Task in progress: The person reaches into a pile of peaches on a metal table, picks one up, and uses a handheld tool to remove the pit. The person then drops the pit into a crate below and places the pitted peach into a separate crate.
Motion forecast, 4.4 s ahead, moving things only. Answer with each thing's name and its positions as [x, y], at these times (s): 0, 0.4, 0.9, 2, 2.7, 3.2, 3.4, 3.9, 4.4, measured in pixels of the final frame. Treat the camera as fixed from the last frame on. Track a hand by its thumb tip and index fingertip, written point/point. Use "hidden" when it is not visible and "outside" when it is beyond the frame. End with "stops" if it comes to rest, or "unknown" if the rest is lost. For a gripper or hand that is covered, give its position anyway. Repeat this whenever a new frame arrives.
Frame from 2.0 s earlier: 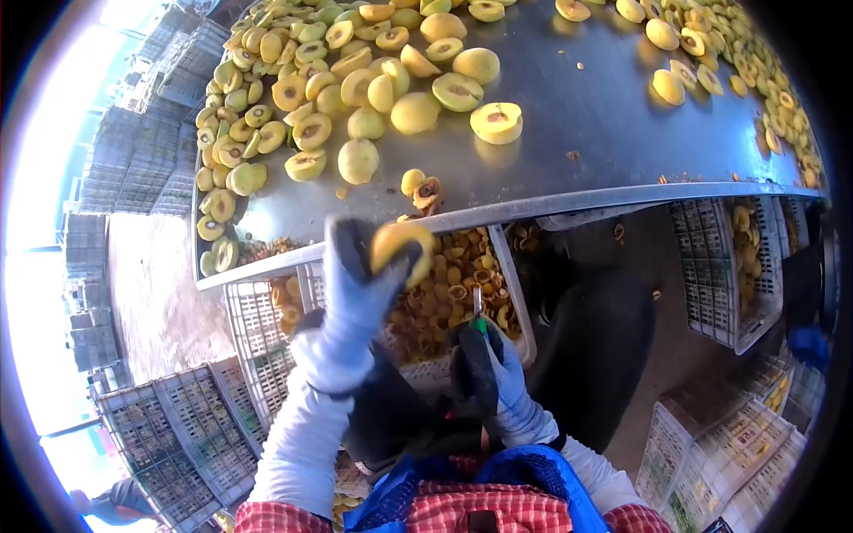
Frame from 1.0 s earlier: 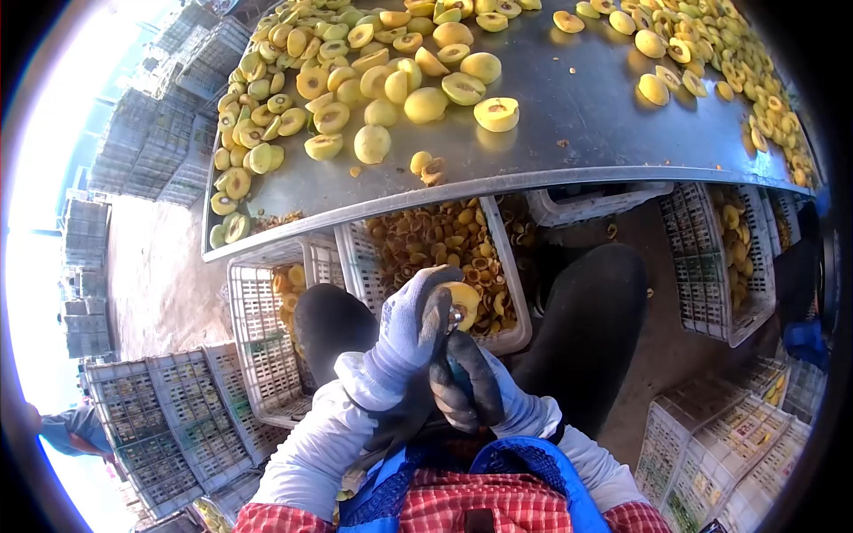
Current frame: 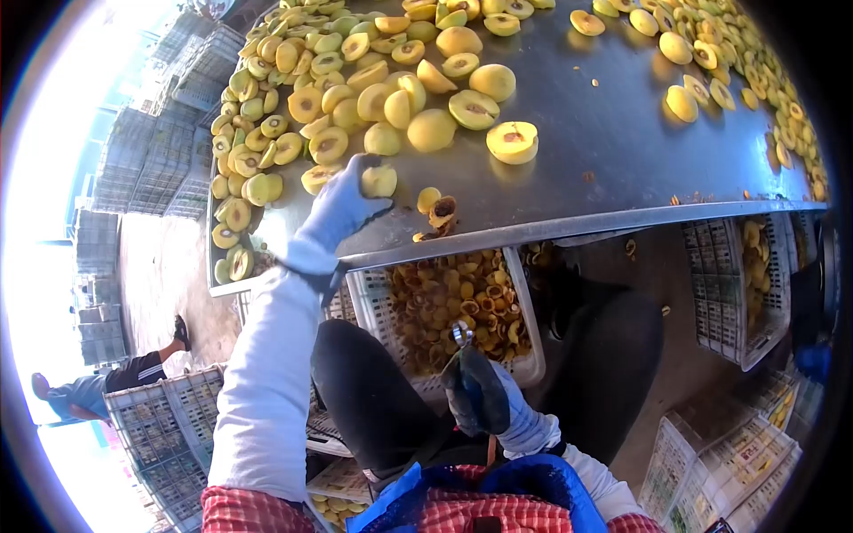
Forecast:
green and blue pitting tool: [462, 340] [469, 364] [478, 384] [473, 300] [446, 27] [418, 82] [481, 128] [439, 375] [462, 333]
pale yellow-green peach half: [377, 180] [445, 341] [448, 360] hidden hidden hidden hidden hidden hidden
orange-yellow peach half: hidden hidden hidden hidden hidden hidden hidden [265, 204] [283, 161]
large orange peach half: hidden hidden hidden hidden [434, 128] [367, 210] [365, 195] stops
bunch of peach halves: [407, 96] [407, 96] [407, 96] [407, 96] [414, 111] [412, 188] [421, 178] stops
left hand: [389, 202]/[373, 160] [422, 340]/[446, 308] [445, 362]/[449, 336] [239, 275]/[218, 253] [312, 79]/[295, 75] [315, 161]/[310, 127] [306, 192]/[293, 168] [279, 207]/[260, 198] [301, 177]/[283, 153]
right hand: [472, 352]/[450, 381] [459, 384]/[470, 360] [463, 409]/[472, 386] [457, 328]/[464, 287] [447, 42]/[447, 19] [430, 92]/[416, 69] [467, 159]/[476, 135] [425, 397]/[429, 375] [458, 354]/[457, 332]

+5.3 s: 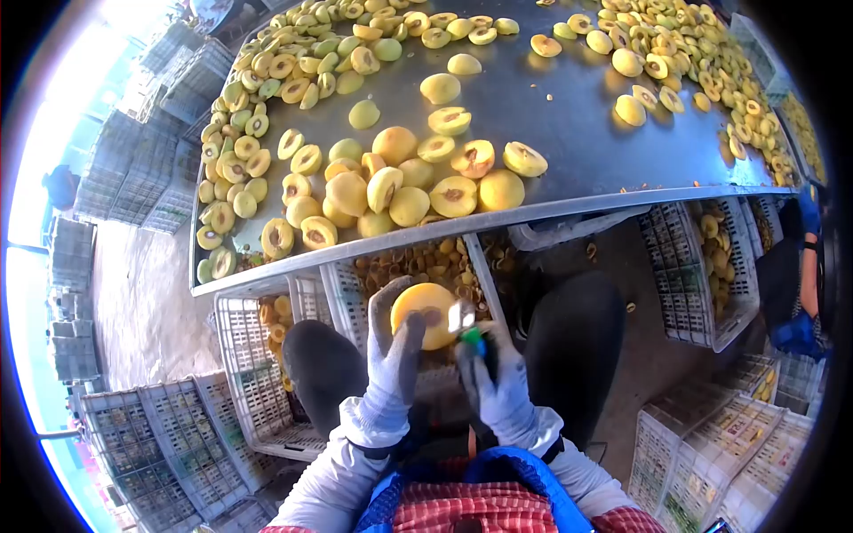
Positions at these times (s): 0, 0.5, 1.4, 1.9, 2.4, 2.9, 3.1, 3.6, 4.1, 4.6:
green and blue pitting tool: [471, 336] [460, 360] [457, 360] [458, 367] [456, 382] [441, 391] [437, 373] [386, 408] [527, 309] [467, 298]
orange-yellow peach half: [425, 316] [433, 341] [432, 342] [432, 349] [443, 344] [437, 347] [332, 359] hidden hidden hidden
left hand: [417, 314]/[411, 287] [430, 348]/[400, 314] [432, 334]/[425, 317] [434, 345]/[415, 319] [447, 338]/[453, 318] [414, 334]/[431, 327] [303, 356]/[315, 344] [343, 338]/[345, 287] [488, 409]/[504, 398] [317, 239]/[296, 224]
right hand: [464, 345]/[473, 331] [449, 382]/[461, 370] [448, 373]/[454, 360] [448, 378]/[453, 356] [469, 369]/[451, 409] [452, 371]/[447, 410] [448, 360]/[435, 397] [367, 416]/[349, 398] [554, 265]/[533, 267] [453, 308]/[452, 291]

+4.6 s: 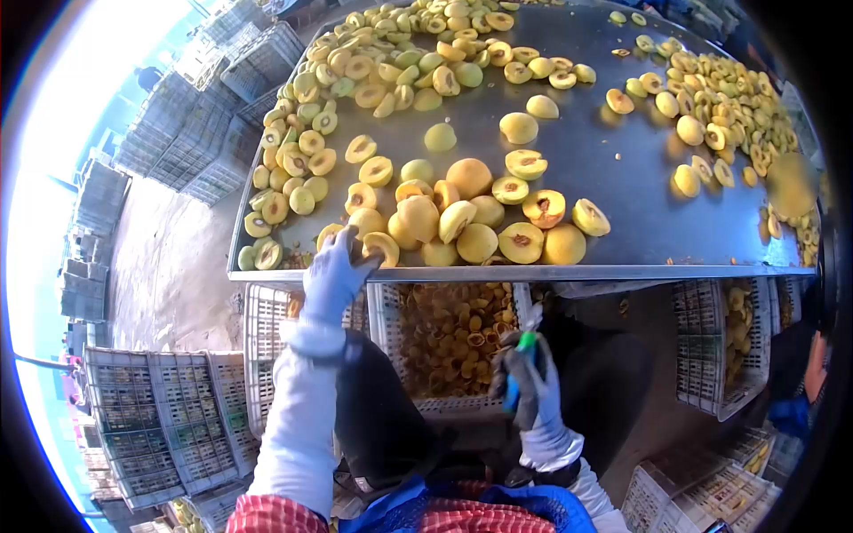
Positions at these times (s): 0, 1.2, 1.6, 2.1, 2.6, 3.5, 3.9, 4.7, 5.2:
green and blue pitting tool: [525, 346] [487, 394] [478, 420] [449, 393] [457, 352] [486, 414] [497, 411] [500, 402] [487, 423]
yellow peach half: [378, 251] [469, 362] [482, 378] hidden hidden hidden hidden hidden hidden
yellow-green peach half: [331, 237] [331, 237] [331, 237] [331, 237] [433, 313] [460, 382] [475, 387] [490, 383] [435, 377]
left hand: [384, 258]/[363, 238] [466, 360]/[462, 335] [470, 365]/[492, 357] [296, 281]/[284, 274] [437, 321]/[435, 284] [462, 381]/[459, 353] [466, 380]/[468, 355] [497, 376]/[492, 359] [411, 368]/[414, 357]
right hand: [512, 353]/[512, 337] [474, 408]/[485, 395] [493, 405]/[479, 445] [459, 385]/[442, 414] [444, 370]/[453, 358] [468, 416]/[483, 404] [485, 423]/[496, 412] [483, 428]/[493, 404] [499, 408]/[481, 443]

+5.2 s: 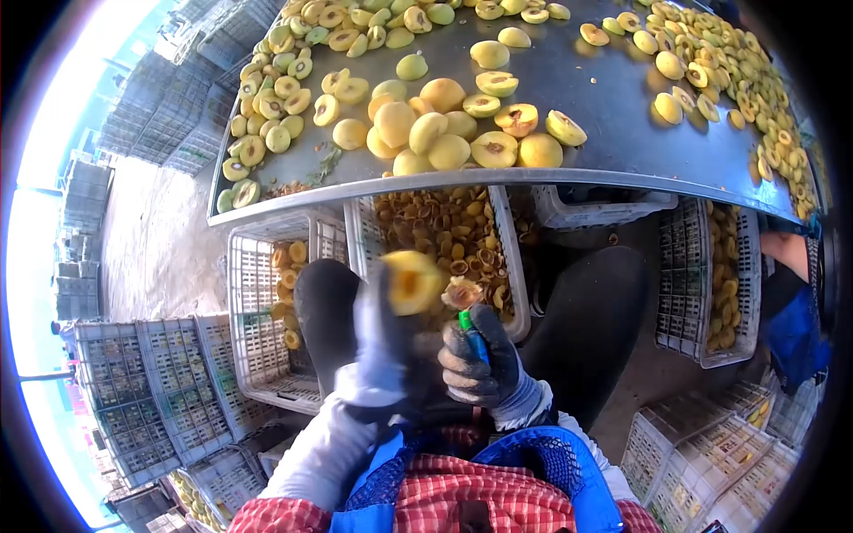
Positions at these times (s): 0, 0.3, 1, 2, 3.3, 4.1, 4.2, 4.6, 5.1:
green and blue pitting tool: [467, 324] [441, 307] [465, 248] [468, 301] [469, 333] [455, 340] [444, 329] [447, 292] [481, 273]
large orange peach half: [395, 124] [395, 124] [431, 226] [444, 282] [465, 284] [271, 289] hidden hidden hidden
yellow peach half: hidden hidden [380, 143] [380, 143] [380, 143] [380, 143] [380, 143] [385, 140] [463, 236]
left hand: [382, 270]/[387, 264] [326, 206]/[308, 185] [426, 219]/[427, 211] [419, 255]/[443, 251] [480, 280]/[479, 255] [281, 298]/[252, 281] [312, 279]/[289, 261] [391, 155]/[389, 119] [450, 216]/[460, 204]
right hand: [479, 309]/[461, 346] [449, 304]/[427, 331] [452, 259]/[455, 254] [459, 313]/[474, 298] [477, 311]/[466, 352] [463, 316]/[450, 363] [459, 312]/[446, 358] [458, 293]/[443, 329] [470, 280]/[477, 272]

